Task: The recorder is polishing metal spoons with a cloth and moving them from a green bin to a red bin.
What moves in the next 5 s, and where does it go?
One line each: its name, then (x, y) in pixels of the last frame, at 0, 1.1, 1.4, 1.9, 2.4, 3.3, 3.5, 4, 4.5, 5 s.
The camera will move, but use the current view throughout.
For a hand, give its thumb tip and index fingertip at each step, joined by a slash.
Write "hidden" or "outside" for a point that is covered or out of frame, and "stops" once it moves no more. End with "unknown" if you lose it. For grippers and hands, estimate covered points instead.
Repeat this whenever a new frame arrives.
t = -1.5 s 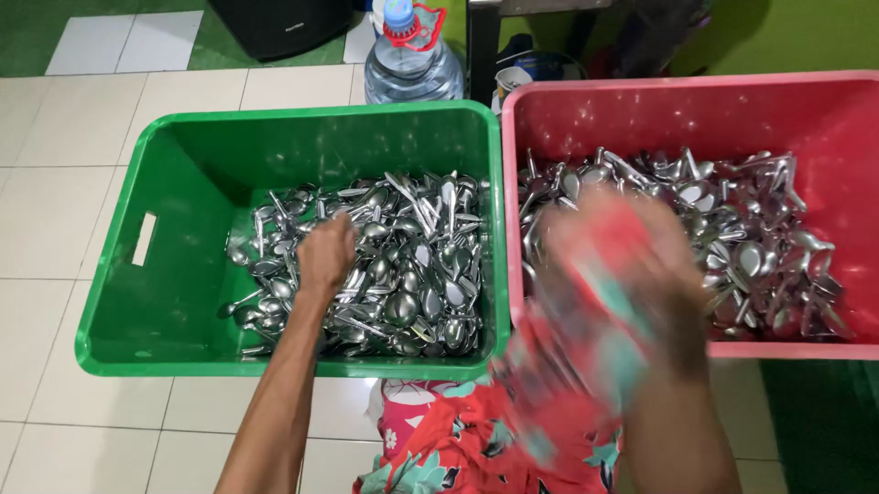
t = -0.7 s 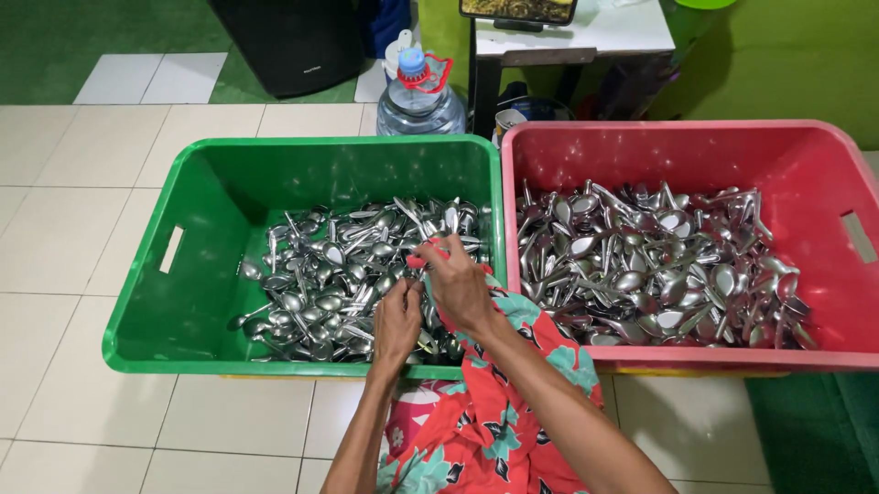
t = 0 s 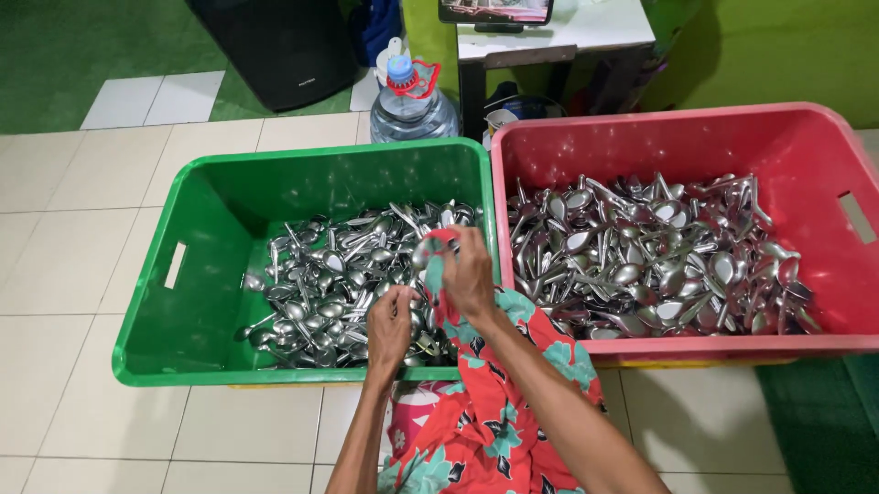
metal spoon: (416, 268) (414, 277) (414, 278) (421, 277) (417, 276) (430, 258) (419, 262) (360, 282) (399, 258) (384, 253)
left hand: (407, 293)/(420, 302) (408, 293)/(417, 297) (407, 295)/(419, 301) (417, 298)/(427, 306) (413, 294)/(422, 298) (431, 283)/(428, 299) (409, 265)/(406, 273) (318, 244)/(333, 241) (382, 235)/(412, 238) (368, 226)/(373, 234)
right hand: (444, 252)/(437, 236) (431, 258)/(426, 251) (429, 260)/(427, 253) (431, 248)/(430, 243) (437, 254)/(432, 241) (426, 260)/(439, 279) (415, 269)/(435, 291) (405, 293)/(428, 320) (417, 290)/(398, 255) (409, 287)/(418, 285)

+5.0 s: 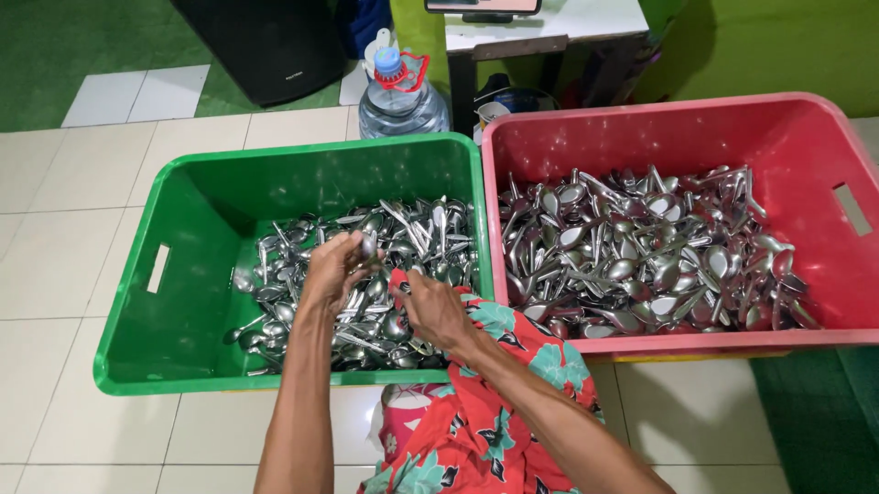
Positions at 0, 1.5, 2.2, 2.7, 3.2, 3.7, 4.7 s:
metal spoon: (374, 258) (394, 274) hidden hidden hidden hidden hidden
left hand: (357, 231)/(362, 239) (388, 284)/(389, 276) (563, 259)/(552, 236) unknown
right hand: (400, 292)/(409, 289) (414, 267)/(407, 263) (420, 300)/(416, 294) (401, 296)/(396, 304) (412, 283)/(406, 286) (446, 251)/(437, 248) (445, 250)/(437, 245)

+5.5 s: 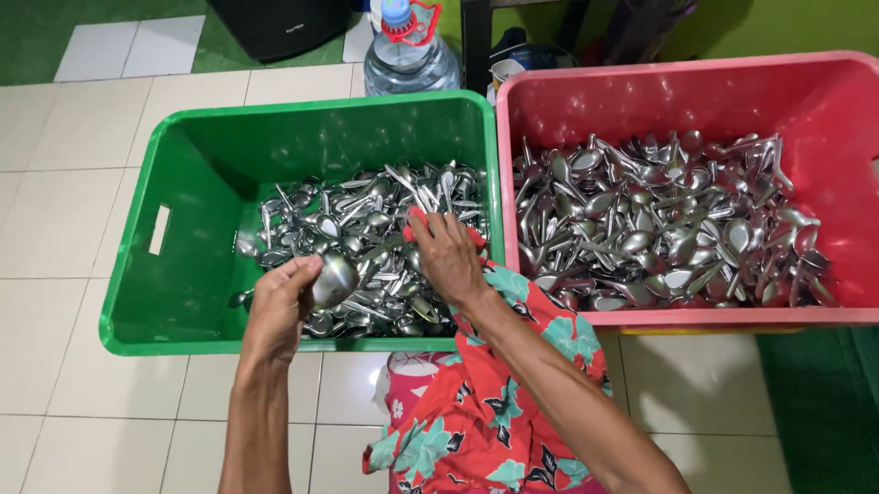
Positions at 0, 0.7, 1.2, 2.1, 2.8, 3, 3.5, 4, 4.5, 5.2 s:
large round metal spoon: (330, 281) (371, 190) (413, 243) (410, 257) (429, 234) (435, 219) (418, 264) (405, 231) (373, 241) (317, 218)
left hand: (314, 259)/(324, 262) (391, 227)/(399, 223) (396, 281)/(409, 291) (393, 289)/(408, 303) (414, 270)/(431, 287) (425, 258)/(438, 285) (384, 190)/(412, 187) (383, 193)/(409, 195) (325, 189)/(351, 203) (280, 158)/(286, 167)
right hand: (423, 236)/(411, 220) (409, 266)/(406, 268) (407, 239)/(408, 237) (428, 240)/(426, 239) (468, 201)/(442, 206) (434, 229)/(430, 242) (404, 267)/(412, 285) (421, 244)/(417, 204) (412, 272)/(394, 245) (395, 292)/(401, 287)

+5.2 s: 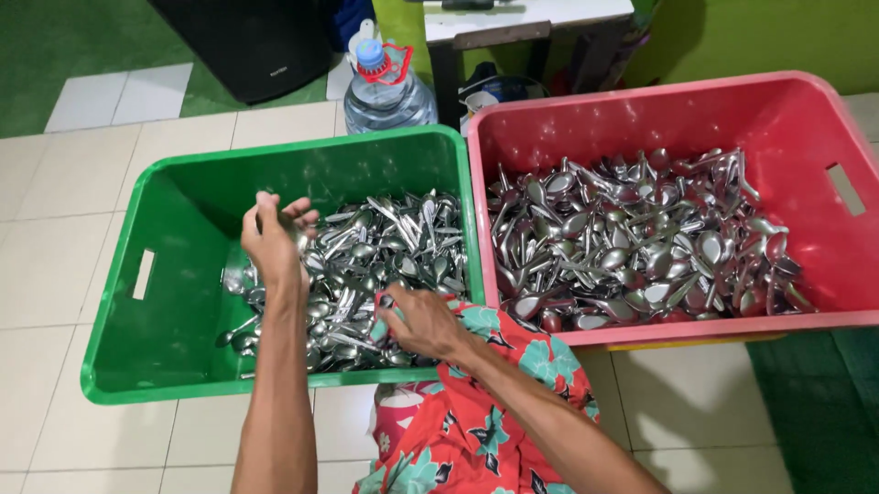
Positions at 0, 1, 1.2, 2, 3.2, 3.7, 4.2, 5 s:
large round metal spoon: (305, 247) (392, 269) (400, 241) hidden (658, 219) stops
metal spoon: hidden hidden hidden hidden hidden (369, 262) (391, 279) (395, 273)
left hand: (266, 192)/(273, 199) (388, 297)/(394, 294) (396, 268)/(399, 268) (379, 245)/(377, 240) (283, 305)/(275, 297) (363, 290)/(380, 291) (386, 295)/(398, 315) (385, 292)/(395, 311)
right hand: (383, 315)/(390, 310) (432, 248)/(419, 269) (414, 260)/(413, 289) (408, 273)/(409, 269) (414, 283)/(414, 260) (416, 249)/(410, 249) (404, 251)/(407, 250) (403, 270)/(407, 266)

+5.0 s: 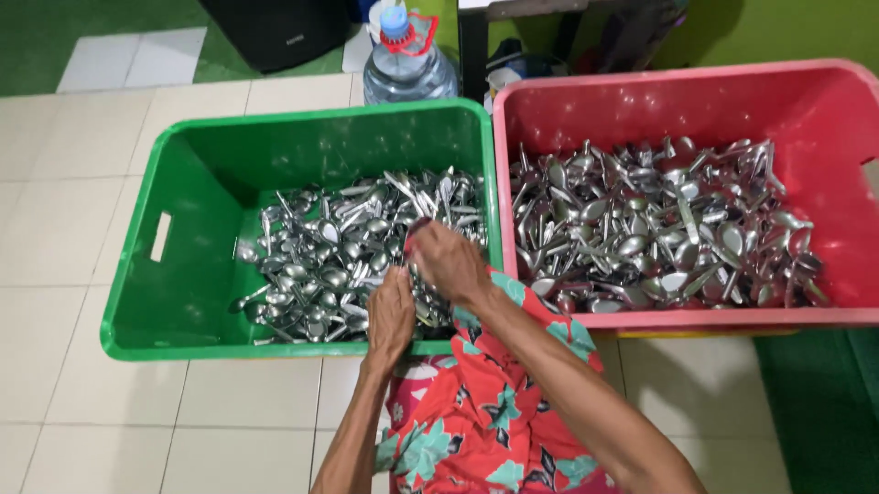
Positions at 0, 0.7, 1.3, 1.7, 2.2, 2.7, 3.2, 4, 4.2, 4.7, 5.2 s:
metal spoon: (411, 252) (410, 257) (417, 247) (414, 242) (369, 256) (389, 260) (380, 260) (411, 271) (386, 263) (373, 257) (375, 260)
left hand: (400, 271)/(409, 292) (402, 277)/(413, 295) (411, 266)/(417, 291) (403, 260)/(401, 263) (354, 243)/(351, 226) (365, 236)/(389, 230) (355, 232)/(365, 228) (392, 237)/(400, 244) (363, 235)/(376, 235) (353, 229)/(358, 218) (351, 243)/(352, 228)
right hand: (419, 250)/(423, 246) (422, 236)/(424, 237) (437, 220)/(428, 228) (406, 252)/(425, 267) (401, 273)/(412, 291) (397, 300)/(394, 283) (409, 282)/(409, 272) (417, 249)/(417, 236) (398, 289)/(398, 270) (403, 278)/(420, 298) (406, 279)/(401, 264)

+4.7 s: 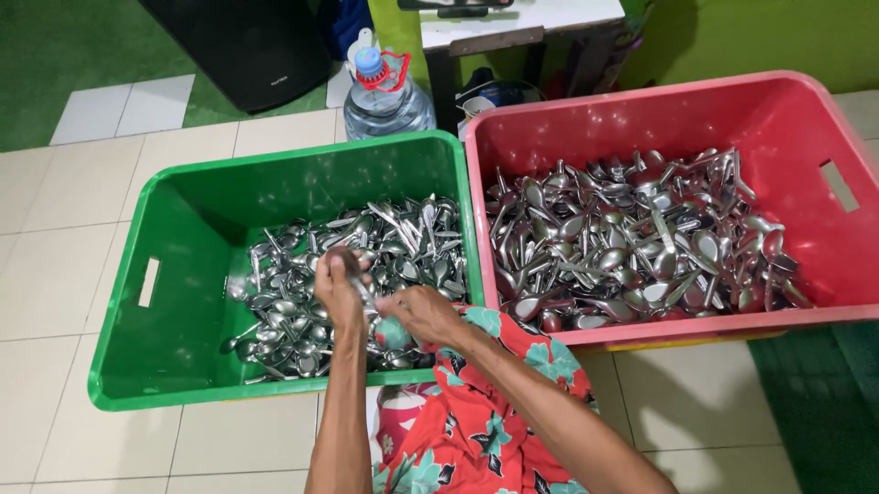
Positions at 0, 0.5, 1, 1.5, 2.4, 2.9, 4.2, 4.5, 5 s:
metal spoon: (357, 281) (360, 284) (407, 205) hidden hidden hidden hidden hidden hidden
metal spoon: hidden hidden hidden hidden (327, 268) (407, 267) (398, 267) (406, 273) (403, 273)
left hand: (337, 254)/(341, 244) (335, 268)/(336, 254) (400, 220)/(373, 196) (347, 288)/(343, 285) (331, 278)/(329, 282) (409, 258)/(413, 252) (379, 281)/(392, 282) (398, 285)/(410, 295) (398, 286)/(407, 296)
right hand: (385, 300)/(404, 318) (389, 300)/(383, 287) (404, 335)/(408, 335) (421, 292)/(412, 265) (417, 285)/(405, 268) (419, 273)/(410, 256) (423, 251)/(425, 236) (415, 257)/(410, 246) (416, 263)/(412, 255)

